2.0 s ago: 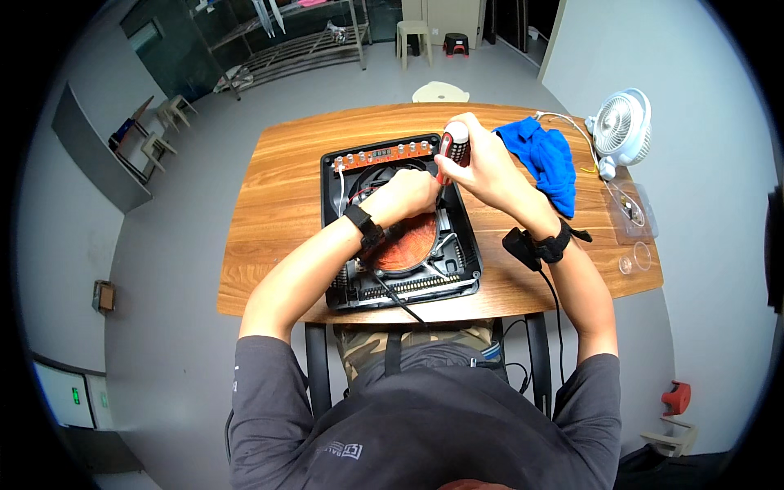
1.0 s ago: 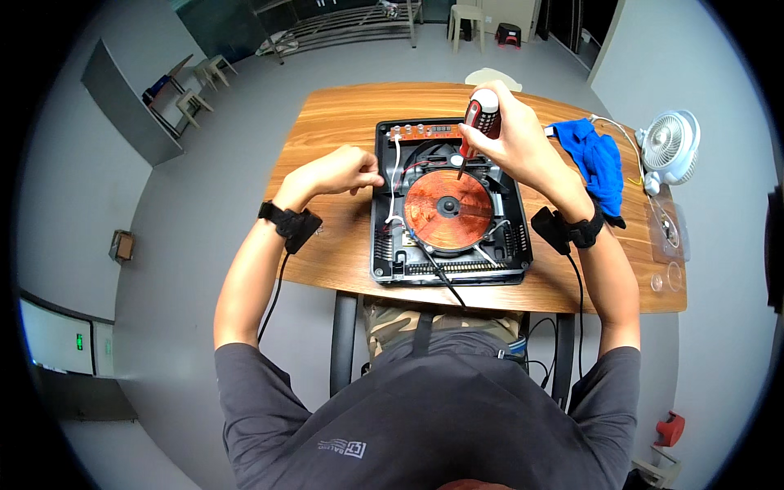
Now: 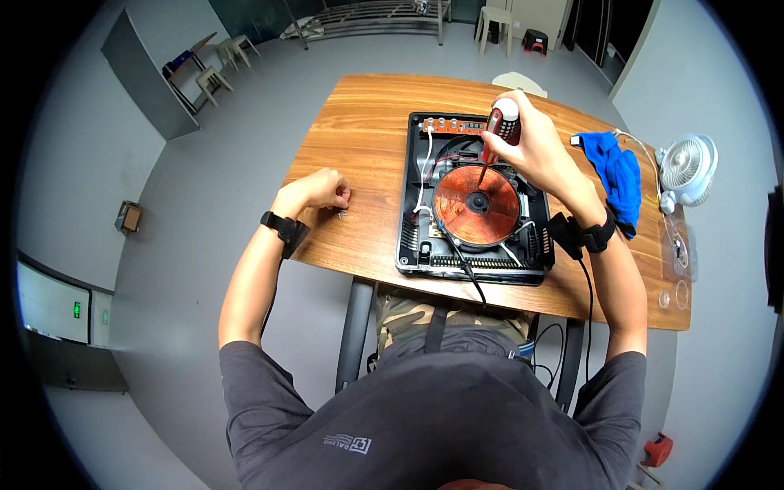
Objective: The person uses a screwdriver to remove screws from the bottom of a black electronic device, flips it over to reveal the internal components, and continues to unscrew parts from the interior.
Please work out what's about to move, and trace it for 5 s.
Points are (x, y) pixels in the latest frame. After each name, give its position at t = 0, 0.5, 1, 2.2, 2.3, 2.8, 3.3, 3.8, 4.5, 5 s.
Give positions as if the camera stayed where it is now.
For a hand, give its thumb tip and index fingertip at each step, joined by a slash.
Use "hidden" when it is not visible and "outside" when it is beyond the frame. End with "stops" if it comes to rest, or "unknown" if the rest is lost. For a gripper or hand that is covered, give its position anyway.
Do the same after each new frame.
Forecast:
red and white screwdriver: (496, 132) (497, 133) (495, 133) (470, 169) (471, 177) (461, 197) (455, 205) (455, 209) (443, 200) (438, 200)
left hand: (344, 205)/(340, 203) (341, 200)/(341, 196) (343, 212)/(340, 208) (368, 172)/(363, 168) (372, 169)/(369, 160) (443, 220)/(435, 209) (449, 231)/(450, 207) (451, 233)/(461, 205) (445, 234)/(450, 195) (447, 226)/(449, 195)
right hand: (484, 135)/(498, 111) (484, 132)/(495, 105) (483, 134)/(496, 110) (457, 183)/(457, 139) (459, 196)/(458, 153) (457, 219)/(451, 174) (451, 227)/(446, 184) (449, 232)/(453, 196) (444, 218)/(448, 177) (447, 218)/(451, 187)

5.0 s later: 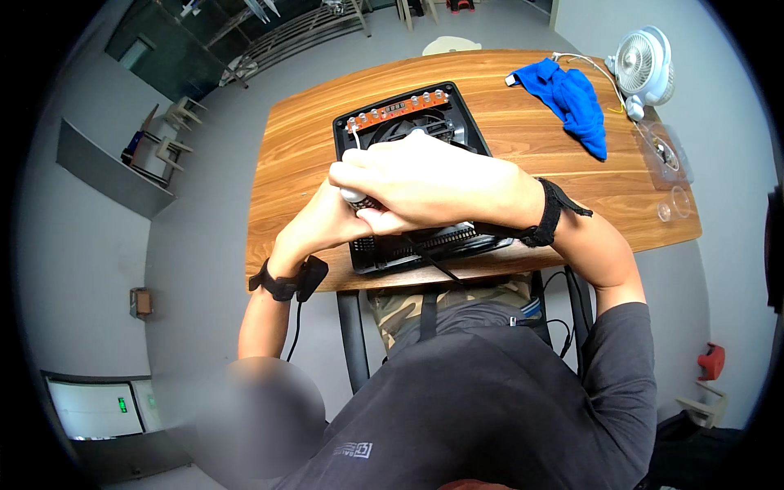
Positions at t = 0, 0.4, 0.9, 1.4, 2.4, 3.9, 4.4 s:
red and white screwdriver: (359, 200) (347, 206) (353, 205) (358, 210) (364, 200) (376, 190) (378, 166)
left hand: (386, 219)/(378, 188) (389, 224)/(375, 197) (381, 226)/(373, 202) (373, 226)/(374, 208) (379, 229)/(374, 208) (391, 217)/(384, 200) (394, 230)/(390, 211)
right hand: (363, 217)/(355, 186) (353, 223)/(366, 183) (360, 218)/(365, 181) (371, 225)/(371, 190) (377, 217)/(361, 183) (374, 210)/(363, 171) (367, 195)/(363, 140)

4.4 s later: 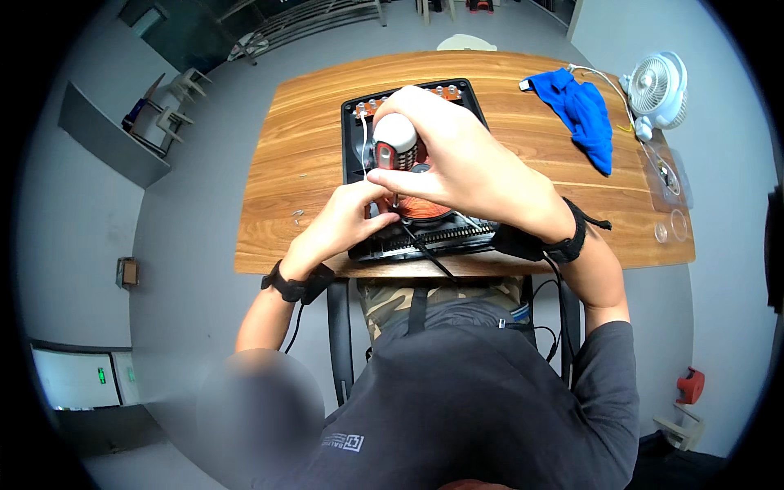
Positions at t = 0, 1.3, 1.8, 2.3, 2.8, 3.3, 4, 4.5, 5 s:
red and white screwdriver: (393, 152) (402, 127) (419, 119) (526, 104) (524, 164) (519, 169) stops
round copper induction coil: (420, 196) (420, 196) (420, 196) (420, 196) (420, 196) (414, 169) (419, 170) (419, 170) (422, 162)
left hand: (395, 220)/(393, 201) (310, 174)/(309, 170) (309, 176)/(308, 170) (327, 149)/(325, 145) (382, 168)/(374, 167) (384, 176)/(373, 170) (386, 179)/(375, 165) (386, 177)/(377, 168) (383, 171)/(376, 164)
right hand: (378, 179)/(380, 124) (402, 144)/(418, 103) (417, 139)/(427, 99) (499, 79)/(523, 70) (508, 147)/(528, 142) (500, 151)/(522, 135) (474, 193)/(447, 139) (474, 203)/(444, 143) (475, 198)/(449, 136)

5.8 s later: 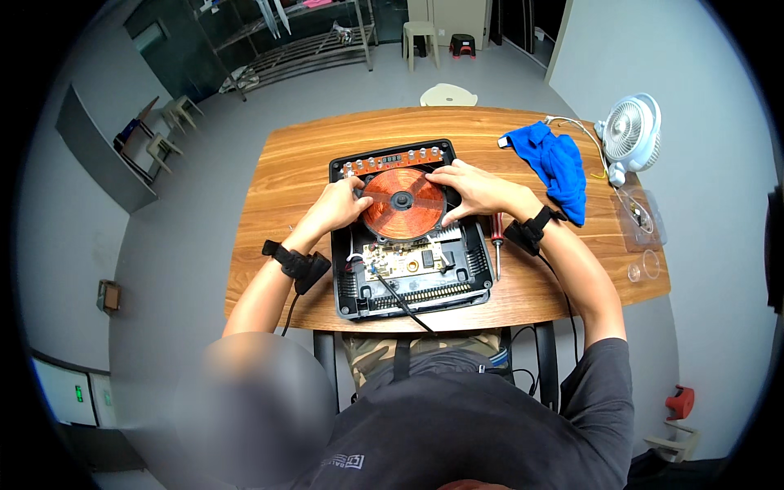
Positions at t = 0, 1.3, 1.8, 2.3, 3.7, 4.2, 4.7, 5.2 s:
red and white screwdriver: (496, 230) (496, 230) (496, 230) (496, 230) (496, 230) (496, 230) (496, 223) (507, 200)
left hand: (367, 199)/(359, 187) (369, 254)/(366, 250) (367, 254)/(367, 250) (361, 257)/(369, 247) (361, 223)/(356, 219) (360, 229)/(356, 223) (354, 243)/(355, 233) (356, 241)/(355, 236)
right hand: (447, 226)/(431, 174) (446, 227)/(431, 176) (445, 227)/(431, 176) (446, 226)/(433, 176) (447, 227)/(435, 174) (451, 217)/(441, 174) (479, 199)/(501, 191) (503, 174)/(515, 175)

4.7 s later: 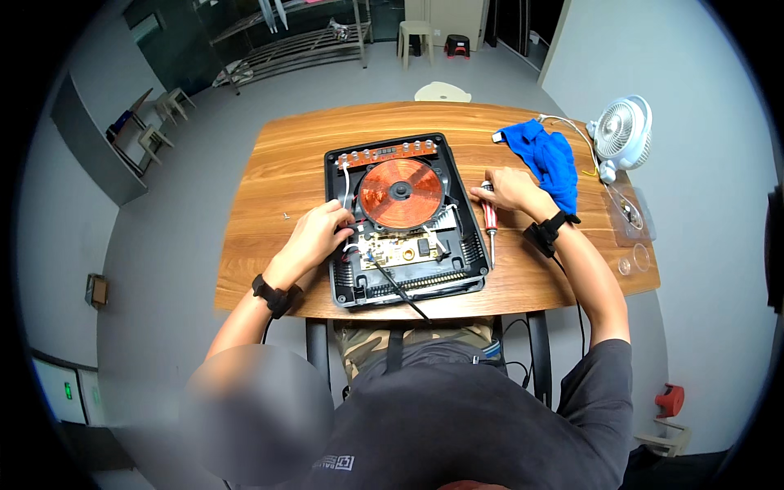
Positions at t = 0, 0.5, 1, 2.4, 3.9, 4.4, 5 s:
red and white screwdriver: (489, 214) (503, 191) (425, 146) (360, 188) (332, 199) hidden hidden
left hand: (348, 232)/(349, 223) (350, 230)/(350, 224) (367, 221)/(370, 200) (361, 231)/(361, 222) (347, 221)/(348, 218) (344, 213)/(342, 204) (341, 221)/(339, 207)
right hand: (472, 192)/(494, 185) (497, 167)/(508, 169) (413, 127)/(437, 107) (343, 199)/(348, 165) (324, 208)/(344, 189) (327, 203)/(330, 182) (328, 217)/(326, 195)

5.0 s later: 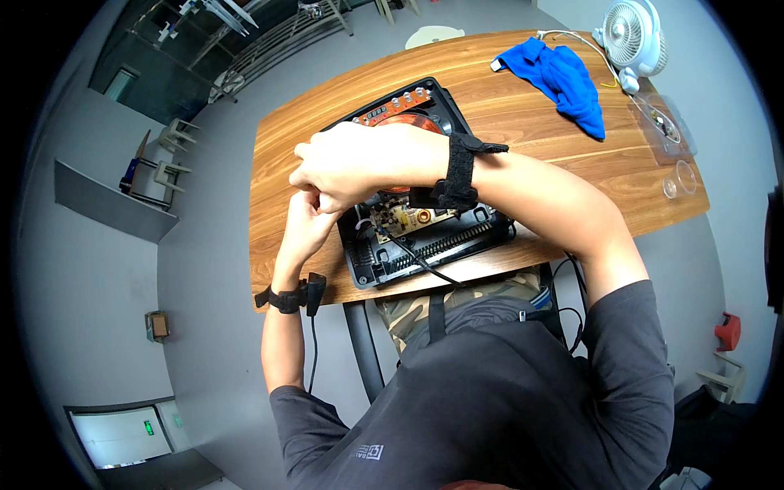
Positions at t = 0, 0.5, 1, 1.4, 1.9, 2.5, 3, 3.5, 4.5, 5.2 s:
red and white screwdriver: hidden hidden (319, 184) (313, 183) (320, 174) (317, 175) (320, 172) (315, 174) (295, 144) (331, 146)
left hand: (345, 199)/(341, 185) (353, 195)/(348, 181) (358, 196)/(353, 192) (353, 199)/(348, 191) (353, 194)/(349, 189) (347, 193)/(343, 188) (349, 197)/(342, 193) (350, 194)/(338, 186) (321, 204)/(319, 198) (320, 215)/(318, 212)
right hand: (324, 202)/(318, 180) (327, 190)/(317, 178) (322, 192)/(325, 168) (314, 186)/(314, 156) (320, 185)/(321, 154) (319, 184)/(321, 154) (324, 185)/(318, 150) (316, 186)/(313, 158) (279, 161)/(289, 120) (319, 160)/(326, 125)

